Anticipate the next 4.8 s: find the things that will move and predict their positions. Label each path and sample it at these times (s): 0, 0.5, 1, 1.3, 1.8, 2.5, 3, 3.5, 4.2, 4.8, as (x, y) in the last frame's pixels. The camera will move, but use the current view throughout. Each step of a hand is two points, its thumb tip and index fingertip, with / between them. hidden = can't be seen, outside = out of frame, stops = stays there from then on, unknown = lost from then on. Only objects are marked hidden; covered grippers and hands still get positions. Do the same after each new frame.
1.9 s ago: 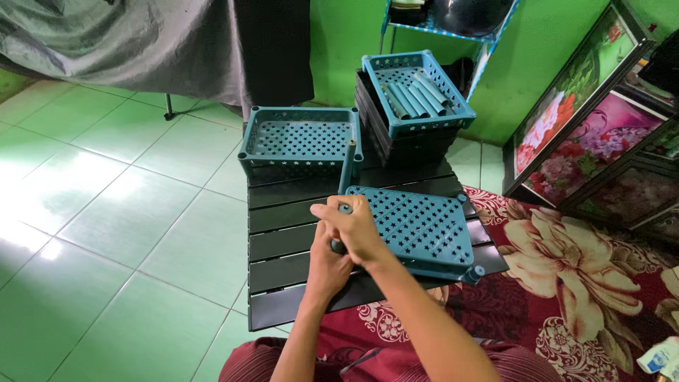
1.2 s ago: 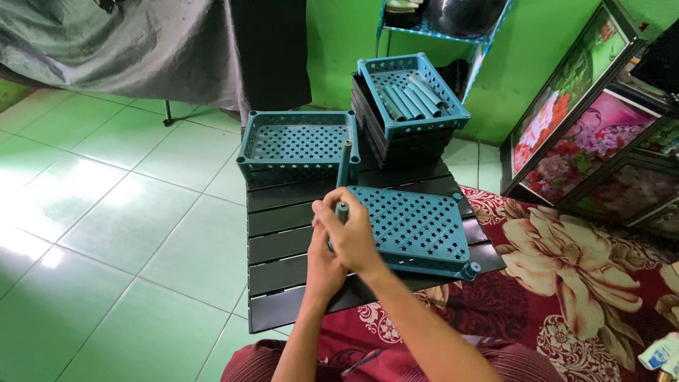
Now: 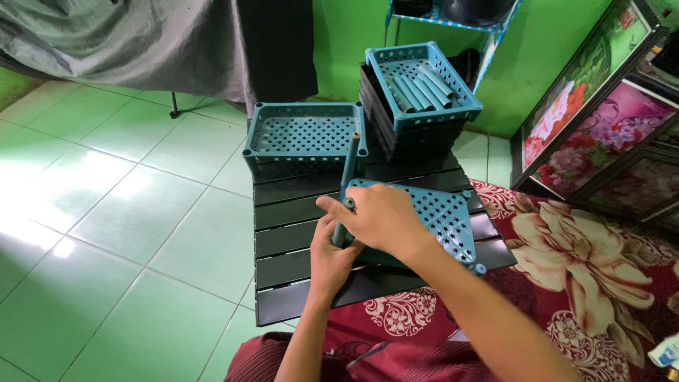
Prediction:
blue perforated plastic tray: (416, 223) (407, 216) (411, 239) (411, 240) (410, 219) (398, 217) (397, 216) (404, 215) (394, 219) (392, 231)
blue plastic tube: (344, 221) (344, 222) (338, 218) (342, 220) (356, 222) (424, 192) (445, 191) (439, 187) (464, 152) (431, 91)
left hand: (363, 237)/(354, 219) (363, 235)/(351, 215) (363, 237)/(354, 219) (362, 238)/(355, 218) (364, 235)/(355, 224) (359, 235)/(341, 221) (352, 229)/(331, 218) (372, 215)/(354, 196) (383, 233)/(370, 216) (381, 249)/(368, 236)
right hand: (325, 207)/(359, 215) (335, 216)/(356, 216) (340, 221)/(345, 204) (346, 221)/(349, 206) (357, 224)/(357, 213) (445, 199)/(443, 191) (469, 210)/(462, 200) (469, 204)/(456, 202) (484, 180)/(467, 174) (437, 98)/(445, 98)

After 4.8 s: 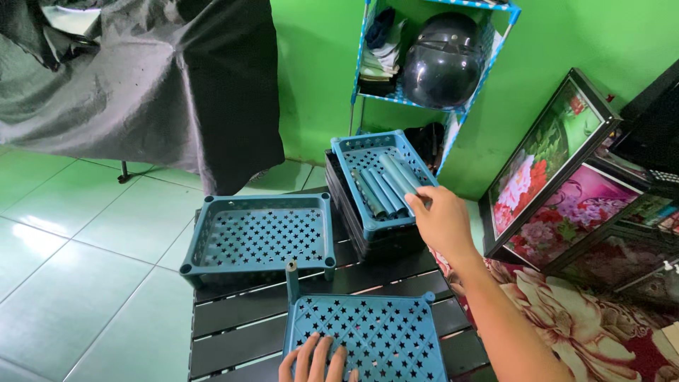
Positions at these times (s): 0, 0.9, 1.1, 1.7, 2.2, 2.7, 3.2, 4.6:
blue perforated plastic tray: (366, 340) (374, 358) (366, 362) (360, 371) (333, 355) (324, 358) (331, 335) (330, 341)
blue plastic tube: (401, 183) (375, 162) stops
blue plastic tube: (292, 283) (302, 292) (310, 288) (388, 288) (417, 304) (430, 344) (439, 351) (449, 356)
left hand: (353, 365)/(339, 346) (353, 372)/(343, 347) (342, 370)/(339, 346) (332, 348)/(325, 336) (358, 332)/(321, 307) (361, 362)/(344, 314) (370, 341)/(377, 301) (423, 371)/(391, 310)
right hand: (408, 197)/(416, 195) (410, 322)/(413, 302) (417, 335)/(420, 318) outside/(417, 368) outside/(370, 380) (412, 370)/(415, 368) (419, 343)/(425, 328) (408, 332)/(433, 347)

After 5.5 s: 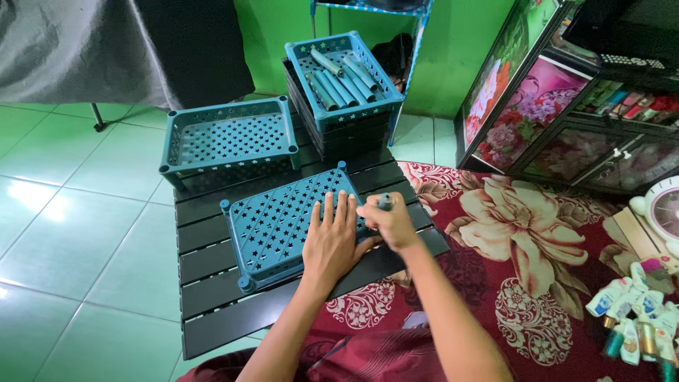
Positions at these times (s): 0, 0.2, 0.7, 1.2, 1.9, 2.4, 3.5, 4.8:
right hand: (361, 209)/(379, 221) (361, 207)/(381, 216) (371, 202)/(370, 210) (366, 200)/(374, 216) (361, 182)/(386, 203) (360, 193)/(372, 206) (356, 201)/(376, 217) (362, 192)/(372, 219)

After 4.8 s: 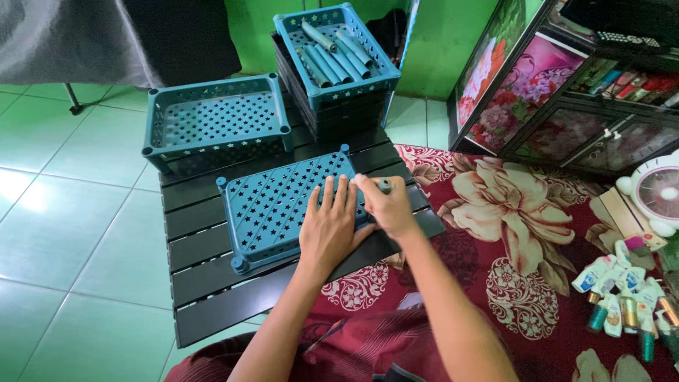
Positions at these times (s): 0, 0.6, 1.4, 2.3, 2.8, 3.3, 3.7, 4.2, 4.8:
left hand: (375, 227)/(350, 181) (372, 224)/(353, 182) (366, 227)/(349, 181) (362, 222)/(349, 179) (363, 220)/(347, 178) (378, 223)/(348, 180) (365, 222)/(349, 179) (381, 225)/(352, 181) (380, 224)/(350, 181)
right hand: (363, 176)/(374, 203) (356, 187)/(367, 209) (362, 176)/(370, 202) (361, 174)/(366, 197) (356, 183)/(368, 178) (358, 176)/(377, 194) (363, 183)/(370, 182) (356, 170)/(372, 192) (351, 168)/(368, 190)

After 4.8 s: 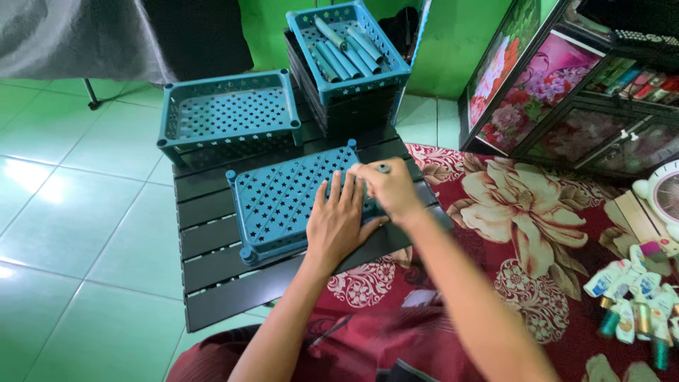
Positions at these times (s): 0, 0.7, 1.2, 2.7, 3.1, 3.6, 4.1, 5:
blue perforated plastic tray: (300, 201) (299, 201) (300, 201) (307, 205) (306, 203) (307, 199) (307, 197) (369, 164)
blue plastic tube: (381, 175) (384, 186) (388, 191) (346, 37) stops
left hand: (384, 220)/(356, 178) (385, 221)/(358, 175) (385, 222)/(357, 175) (389, 229)/(362, 187) (388, 225)/(364, 189) (261, 192)/(244, 178) (246, 202)/(238, 202) (277, 204)/(267, 176)
right hand: (356, 164)/(373, 187) (375, 187)/(376, 167) (374, 186)/(389, 183) (371, 54)/(378, 41) (375, 145)/(379, 140) (371, 204)/(378, 190) (371, 208)/(379, 181) (458, 171)/(460, 195)

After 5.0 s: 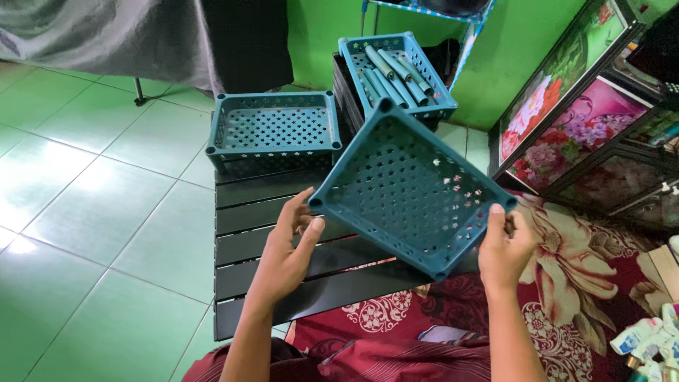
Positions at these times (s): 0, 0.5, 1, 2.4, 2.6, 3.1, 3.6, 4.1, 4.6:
blue perforated plastic tray: (411, 191) (394, 209) (392, 212) (393, 207) (390, 207) (378, 203) (423, 199) stops
blue perforated plastic tray: (274, 126) (274, 126) (274, 126) (273, 125) (252, 121) (277, 138) (331, 161) (352, 162) (339, 173)
left hand: (319, 222)/(311, 193) (312, 223)/(307, 224) (317, 229)/(311, 232) (274, 144)/(282, 146) (255, 148)/(261, 150) (263, 178)/(266, 166) (323, 206)/(317, 189) (355, 230)/(341, 228) (356, 240)/(378, 217)
right hand: (497, 206)/(497, 230) (469, 204)/(468, 212) (463, 198)/(464, 199) (456, 203)/(457, 199) (450, 204)/(452, 198) (432, 200)/(437, 194) (423, 220)/(403, 202) (440, 212)/(412, 206) (425, 231)/(408, 210)

